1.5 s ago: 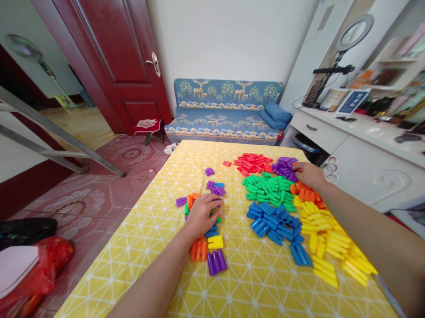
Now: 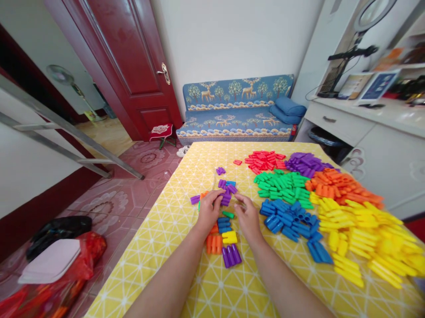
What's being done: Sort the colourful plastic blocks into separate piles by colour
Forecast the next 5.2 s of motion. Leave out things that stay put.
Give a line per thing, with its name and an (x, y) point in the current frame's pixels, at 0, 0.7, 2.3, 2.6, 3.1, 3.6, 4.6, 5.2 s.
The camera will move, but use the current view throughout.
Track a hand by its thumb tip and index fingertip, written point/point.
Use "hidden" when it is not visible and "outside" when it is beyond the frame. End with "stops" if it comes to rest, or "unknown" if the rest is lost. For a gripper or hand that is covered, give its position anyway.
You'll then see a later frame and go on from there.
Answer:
purple two-tube block: (226, 199) (231, 198) (285, 163) hidden hidden hidden hidden hidden
purple two-tube block: hidden hidden hidden (221, 203) (228, 205) (237, 200) stops
orange block: hidden hidden hidden hidden hidden (211, 195) (212, 204) (230, 204)
left hand: (221, 196)/(226, 192) (226, 198)/(228, 193) (225, 204)/(226, 198) (227, 205)/(226, 196) (227, 200)/(229, 200) (221, 197)/(214, 189) (212, 211)/(220, 198) (232, 209)/(238, 197)
right hand: (235, 204)/(234, 195) (233, 202)/(233, 194) (279, 165)/(281, 159) (238, 200)/(238, 194) (229, 207)/(230, 197) (237, 201)/(237, 199) (238, 203)/(240, 195) (230, 206)/(230, 202)

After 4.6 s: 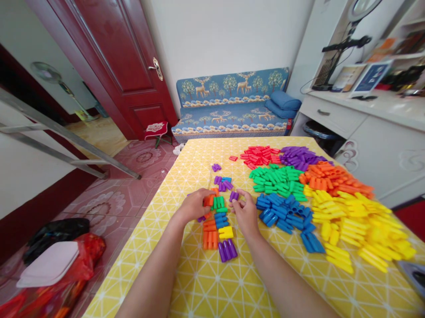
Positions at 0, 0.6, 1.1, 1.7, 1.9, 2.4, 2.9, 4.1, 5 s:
yellow notched block: (226, 232) (226, 232) (226, 232) (226, 232) (226, 232) (226, 232) (226, 232) (234, 204) (237, 209)
purple three-tube block: (228, 250) (228, 250) (228, 250) (228, 250) (228, 250) (228, 250) (228, 250) (232, 213) (225, 212)
purple two-tube block: (234, 196) (234, 197) (234, 197) (234, 197) (234, 197) (232, 197) (231, 197) hidden (236, 180)
orange block: (209, 201) (225, 200) (263, 176) hidden hidden hidden hidden hidden hidden
orange three-tube block: (211, 239) (211, 239) (211, 239) (211, 239) (211, 239) (211, 239) (211, 239) (215, 199) (208, 187)
small orange block: hidden hidden hidden hidden hidden (215, 191) hidden (234, 194) (238, 191)
blue three-tube block: (222, 220) (222, 220) (222, 220) (222, 220) (222, 220) (222, 220) (222, 220) (223, 199) (228, 187)
green block: (219, 204) (221, 203) (222, 203) (221, 203) (221, 205) (221, 203) (221, 203) (222, 187) (225, 176)
left hand: (208, 208)/(216, 195) (227, 205)/(233, 193) (228, 208)/(231, 199) (227, 206)/(230, 200) (222, 199)/(226, 195) (212, 199)/(214, 185) (213, 194)/(219, 193) (226, 209)/(219, 184) (217, 187)/(215, 183)
right hand: (233, 199)/(235, 191) (226, 202)/(225, 198) (265, 180)/(267, 180) (301, 175)/(311, 170) (243, 190)/(246, 183) (235, 199)/(235, 190) (232, 201)/(231, 190) (234, 196)/(235, 189) (238, 194)/(240, 182)

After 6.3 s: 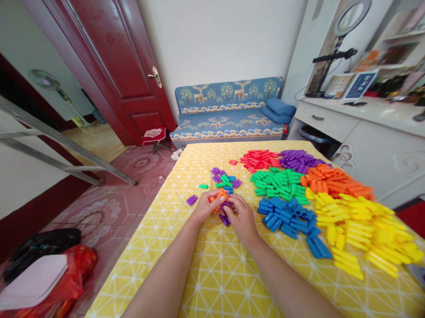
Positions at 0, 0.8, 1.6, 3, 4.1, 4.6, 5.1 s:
small purple block: (227, 205) (261, 171) (299, 153) hidden hidden hidden hidden
small orange block: (223, 194) (217, 191) (219, 191) (322, 174) hidden hidden hidden
left hand: (226, 198)/(228, 194) (221, 192)/(222, 195) (222, 193)/(223, 193) (225, 198)/(221, 205) (222, 195)/(220, 182) (226, 199)/(227, 188) (227, 200)/(229, 190)
right hand: (227, 206)/(223, 201) (263, 173)/(265, 169) (295, 152)/(296, 154) (324, 176)/(347, 174) (290, 171)/(294, 164) (223, 207)/(219, 196) (224, 208)/(218, 197)

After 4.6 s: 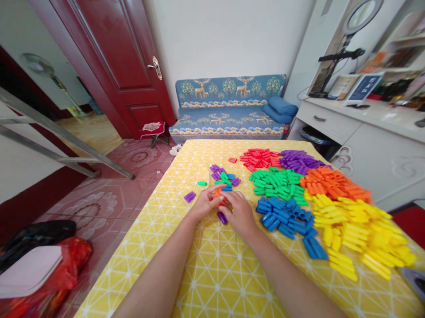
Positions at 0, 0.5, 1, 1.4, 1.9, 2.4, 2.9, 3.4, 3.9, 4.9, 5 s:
purple two-tube block: (236, 182) (236, 182) (236, 182) (236, 182) (236, 182) (236, 182) (233, 192) (230, 203) (232, 199) (241, 183) (251, 171)
purple two-tube block: (234, 198) (234, 198) (234, 198) (234, 198) (234, 198) (234, 198) (226, 199) hidden hidden (236, 211) (236, 211)
orange three-tube block: (218, 193) (219, 195) (219, 196) (248, 181) (332, 172) hidden hidden hidden hidden hidden hidden
blue three-tube block: (227, 188) (227, 188) (227, 188) (227, 188) (227, 188) (227, 188) (222, 195) (217, 198) (216, 199) (215, 202) (215, 202)
green block: hidden hidden hidden hidden hidden hidden (220, 189) hidden hidden (223, 202) (223, 202)
left hand: (225, 197)/(226, 186) (226, 199)/(228, 189) (224, 198)/(227, 189) (221, 194)/(226, 189) (217, 190)/(219, 191) (213, 191)/(209, 182) (223, 196)/(222, 183) (227, 201)/(223, 198) (226, 200)/(226, 189) (223, 196)/(224, 198) (223, 196)/(224, 198)
right hand: (221, 206)/(218, 193) (222, 206)/(217, 195) (222, 206)/(218, 194) (249, 187)/(252, 175) (326, 175)/(335, 172) (277, 181)/(276, 174) (221, 199)/(222, 185) (229, 205)/(224, 199) (228, 198)/(227, 192) (238, 184)/(236, 179) (250, 172)/(247, 170)

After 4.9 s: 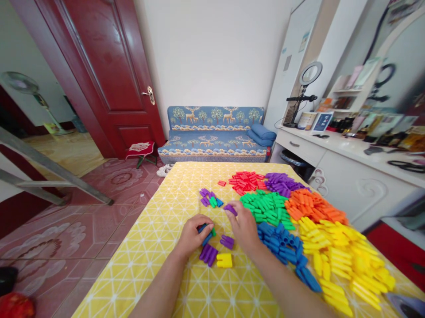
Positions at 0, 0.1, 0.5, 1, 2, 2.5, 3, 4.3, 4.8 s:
purple two-tube block: (230, 209) (239, 196) hidden hidden hidden hidden hidden hidden hidden
blue three-tube block: (205, 233) (204, 233) (204, 231) (205, 230) (192, 259) stops
small purple block: (204, 193) (204, 193) (204, 193) (204, 193) (207, 215) stops
purple two-tube block: (211, 195) (211, 195) (211, 195) (211, 195) (212, 224) (215, 223) stops
green block: (213, 232) (213, 232) (213, 232) (213, 232) (212, 245) (214, 245) (217, 248) (261, 192) (253, 199)
left hand: (213, 225)/(214, 227) (213, 224)/(214, 227) (213, 225)/(214, 227) (213, 224)/(215, 227) (197, 212)/(203, 214) stops
right hand: (228, 211)/(226, 205) (239, 198)/(236, 196) unknown

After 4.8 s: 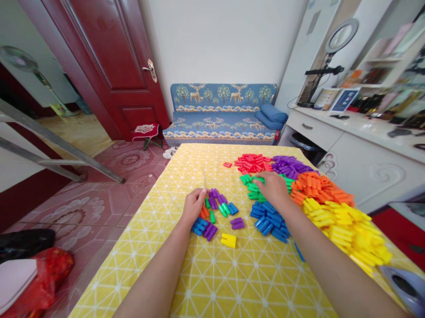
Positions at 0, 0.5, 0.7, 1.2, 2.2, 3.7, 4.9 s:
small purple block: (214, 193) (214, 193) (214, 193) (214, 193) (214, 193) (211, 203) (208, 205)
green block: (224, 209) (222, 212) (223, 210) (224, 208) (267, 175) hidden hidden
left hand: (206, 190)/(211, 191) (209, 194)/(208, 197) (215, 202)/(213, 196) (213, 210)/(214, 201) (211, 209)/(214, 205) (211, 209)/(215, 200) (216, 212)/(216, 207)
right hand: (255, 181)/(254, 178) (222, 215)/(216, 205) (222, 214)/(218, 206) (225, 212)/(219, 204) (266, 174)/(266, 173) (218, 208)/(219, 194) (218, 207)/(218, 202)

